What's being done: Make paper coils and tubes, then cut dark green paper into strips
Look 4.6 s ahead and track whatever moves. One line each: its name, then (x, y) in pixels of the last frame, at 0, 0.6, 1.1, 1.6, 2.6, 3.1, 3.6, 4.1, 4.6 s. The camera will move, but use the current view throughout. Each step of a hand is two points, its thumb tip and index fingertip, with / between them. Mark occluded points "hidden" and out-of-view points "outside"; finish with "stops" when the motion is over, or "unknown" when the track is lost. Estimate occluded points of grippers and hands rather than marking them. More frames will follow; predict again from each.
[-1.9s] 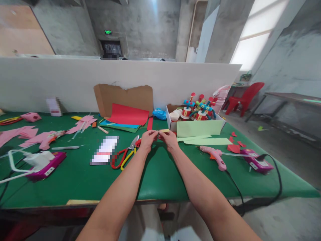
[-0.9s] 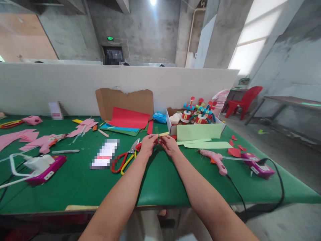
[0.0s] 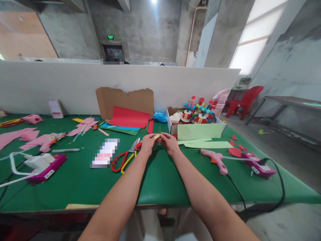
left hand: (161, 135)/(159, 135) (162, 134)/(158, 135) (162, 135)/(158, 135) (161, 134)/(158, 135) (160, 131)/(157, 134) (158, 131)/(156, 134) stops

